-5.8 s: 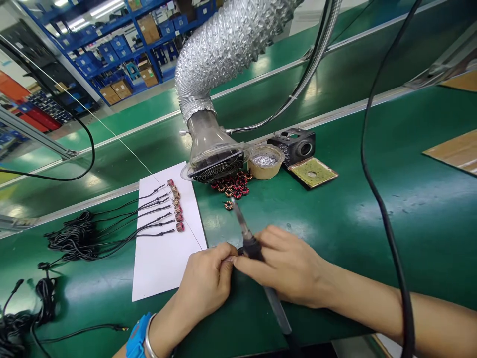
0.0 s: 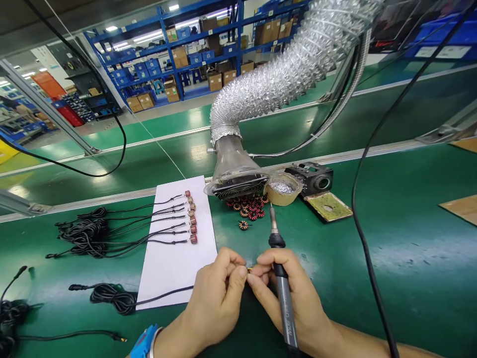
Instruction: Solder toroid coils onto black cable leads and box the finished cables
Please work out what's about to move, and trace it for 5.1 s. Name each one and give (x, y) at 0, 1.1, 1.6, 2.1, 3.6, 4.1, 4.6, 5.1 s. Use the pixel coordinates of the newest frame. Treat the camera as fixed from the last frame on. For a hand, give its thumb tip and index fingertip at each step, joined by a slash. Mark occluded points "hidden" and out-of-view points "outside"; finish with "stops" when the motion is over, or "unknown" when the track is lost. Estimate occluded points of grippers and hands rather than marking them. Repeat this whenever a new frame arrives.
soldering iron: (282, 278) (288, 270) (283, 277) (283, 290) (378, 325) (372, 323) (374, 327) (382, 338)
bundled black cable: (115, 296) (110, 304) (117, 298) (121, 297) (137, 294) (139, 292) (141, 292) (143, 292)
thin solder wire: (173, 163) (200, 252) (166, 181) (164, 183) (165, 193) (165, 194) stops
left hand: (244, 265)/(246, 276) (246, 278)/(249, 285) (248, 272)/(243, 284) (248, 274)/(247, 288) (248, 283)/(251, 299) stops
right hand: (252, 275)/(259, 263) (260, 266)/(255, 251) (257, 273)/(252, 260) (268, 278)/(255, 277) (327, 303)/(311, 296) (324, 303)/(310, 294) (326, 311)/(310, 299) (334, 321)/(313, 307)

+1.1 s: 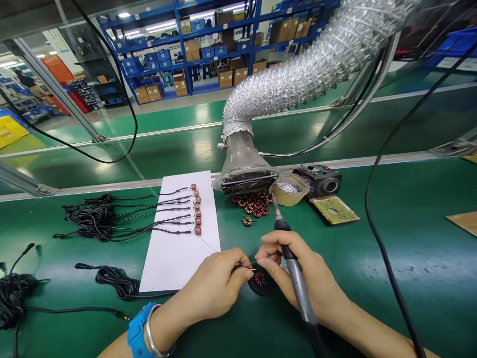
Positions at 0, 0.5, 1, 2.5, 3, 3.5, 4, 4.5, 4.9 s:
soldering iron: (292, 264) (287, 270) (286, 281) (378, 319) (372, 317) (375, 321) (382, 330) stops
bundled black cable: (119, 281) (125, 276) (129, 276) (141, 274) (142, 273) (143, 273) (146, 273) (147, 271) (149, 271)
thin solder wire: (205, 242) (176, 170) (174, 172) (174, 182) (175, 183) (175, 183) (176, 186) stops
left hand: (248, 269)/(251, 276) (251, 264)/(245, 275) (251, 266)/(248, 279) (250, 275)/(252, 290) (250, 276)/(252, 291) (252, 277)/(253, 292) (253, 276)/(253, 292) (255, 275)/(253, 291) (257, 277)/(255, 292)
right hand: (264, 259)/(261, 244) (260, 265)/(257, 252) (271, 270)/(260, 268) (328, 296)/(313, 289) (325, 297)/(312, 287) (327, 304)/(312, 292) (336, 312)/(316, 298) stops

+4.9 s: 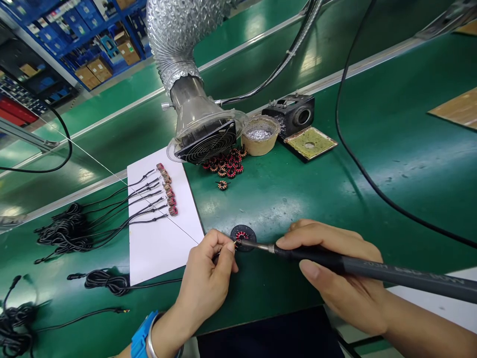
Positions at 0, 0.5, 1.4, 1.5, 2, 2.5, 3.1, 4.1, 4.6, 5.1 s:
soldering iron: (344, 265) (347, 263) (256, 256) (255, 253) (261, 251) (257, 257) (345, 285) (355, 296) (358, 313) (369, 312)
bundled black cable: (108, 280) (108, 281) (101, 284) (101, 285) (100, 284) (98, 287) (100, 290) stops
thin solder wire: (119, 178) (120, 179) (115, 170) (116, 168) (110, 174) (109, 174) (107, 176) (109, 179) stops
right hand: (300, 260)/(280, 252) (303, 256)/(283, 247) (242, 250)/(230, 255) (244, 248)/(231, 251) (246, 247)/(229, 231) (244, 249)/(225, 239) (297, 262)/(277, 237) (307, 279)/(291, 266) (308, 291)/(292, 275) (313, 288)/(297, 270)

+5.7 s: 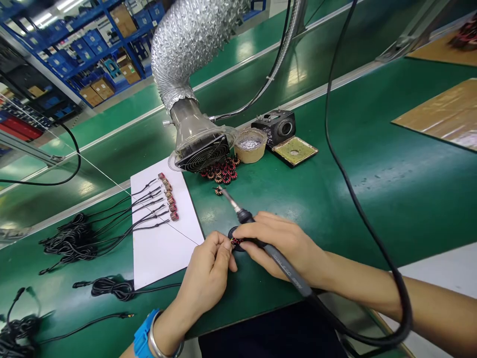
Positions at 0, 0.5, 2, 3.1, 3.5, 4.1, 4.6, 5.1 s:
soldering iron: (265, 245) (255, 248) (345, 250) (346, 260) (346, 260) (329, 172) (280, 228) (265, 242)
bundled black cable: (113, 288) (111, 289) (122, 283) (127, 279) (126, 279) (120, 285) stops
thin solder wire: (123, 189) (126, 175) (127, 183) (132, 188) (131, 188) (129, 184) (130, 172) (131, 172)
left hand: (230, 239)/(232, 259) (234, 238)/(233, 258) (239, 234)/(235, 245) (239, 234)/(238, 246) (239, 234)/(238, 247) (236, 237)/(235, 251) (239, 250)/(235, 233) (237, 251)/(236, 237)
right hand: (248, 239)/(237, 240) (242, 243)/(231, 246) (302, 242)/(287, 228) (306, 255)/(289, 243) (307, 255)/(291, 243) (291, 166)/(281, 147) (260, 222)/(251, 221) (249, 240)/(242, 239)

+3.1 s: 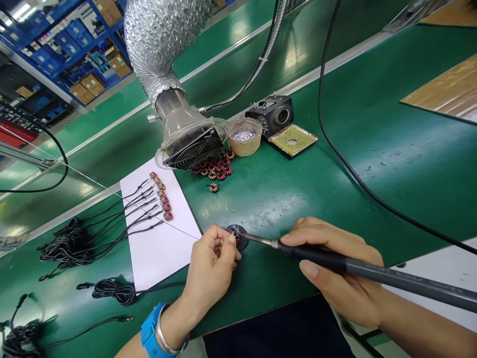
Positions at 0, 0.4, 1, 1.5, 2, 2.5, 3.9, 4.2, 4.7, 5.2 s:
soldering iron: (346, 266) (347, 265) (327, 165) (275, 227) (261, 242) (231, 215) (239, 228) (239, 228) (237, 230) (243, 228)
bundled black cable: (116, 290) (115, 291) (109, 297) (110, 296) (110, 296) (76, 320) (94, 303) stops
red and copper toroid coil: (236, 237) (236, 237) (236, 237) (236, 237) (233, 239) (223, 231) (232, 237) (232, 235) (227, 239) (228, 235)
thin solder wire: (116, 194) (115, 194) (112, 190) (115, 175) (117, 175) (96, 162) (111, 176) stops
left hand: (234, 234)/(234, 247) (233, 234)/(233, 247) (231, 237)/(231, 251) (235, 250)/(230, 232) (233, 250)/(232, 236) (205, 239)/(206, 240) (207, 243)/(212, 248) (208, 243)/(213, 249) (208, 243)/(213, 249) (210, 245)/(216, 247)
right hand: (302, 258)/(284, 246) (304, 258)/(286, 246) (285, 160)/(273, 140) (255, 221)/(244, 221) (244, 240)/(236, 240) (222, 242)/(205, 222) (219, 243)/(207, 228) (218, 244)/(206, 228) (217, 246)/(205, 230) (217, 241)/(207, 224)

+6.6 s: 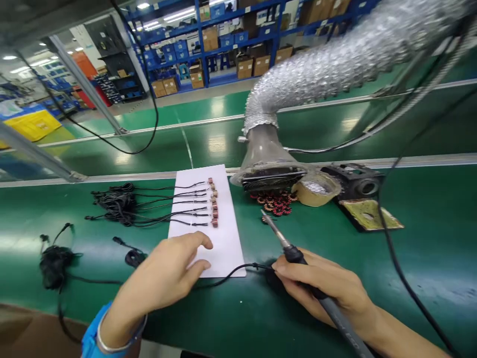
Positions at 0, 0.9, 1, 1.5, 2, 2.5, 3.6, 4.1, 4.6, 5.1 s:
soldering iron: (312, 280) (232, 246) (215, 247) (214, 245) (214, 239) (216, 234) (294, 236) (309, 275) (312, 285) (306, 277)
bundled black cable: (136, 259) (103, 236) (105, 233) (121, 226) (109, 225) (111, 224) (111, 219) stops
red and copper toroid coil: (277, 268) hidden hidden hidden hidden hidden hidden (217, 226) stops
red and copper toroid coil: (265, 219) (265, 219) (265, 219) (265, 219) (265, 219) (265, 219) (265, 219) (283, 261) (282, 277) (275, 275)
black round holder disc: (274, 279) (274, 279) (274, 279) (274, 279) (274, 279) (274, 279) (274, 279) (274, 279) (277, 272) (277, 270)
thin solder wire: (189, 155) (99, 172) (90, 173) (102, 182) (153, 178) (184, 167) (182, 154) (184, 164) (201, 164) (205, 162)
left hand: (202, 259)/(210, 248) (86, 240)/(97, 231) (85, 235)/(95, 227) (103, 237)/(111, 224) (146, 253)/(155, 250) (189, 231)/(195, 230) (219, 234)/(233, 226) (253, 257)/(263, 265) (269, 284)/(273, 266) (264, 280)/(273, 264)
right hand: (290, 277)/(279, 272) (222, 240)/(213, 238) (210, 239)/(200, 238) (209, 233)/(199, 232) (206, 233)/(199, 229) (212, 229)/(199, 224) (278, 228)/(287, 221) (285, 261)/(289, 256) (299, 283)/(290, 273) (284, 279)/(289, 274)

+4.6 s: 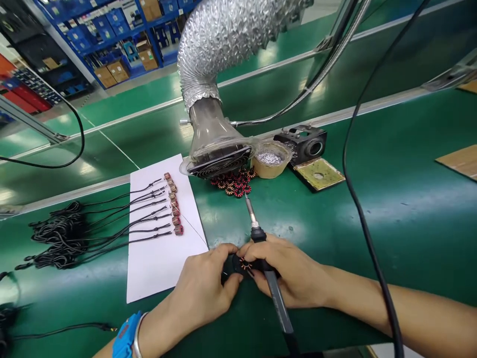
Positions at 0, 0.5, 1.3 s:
soldering iron: (268, 268) (265, 259) (267, 271)
left hand: (235, 276)/(238, 255) (231, 272)/(238, 252) (233, 265)/(228, 278)
right hand: (259, 268)/(246, 264) (247, 267)/(249, 262) (258, 263)/(244, 268)

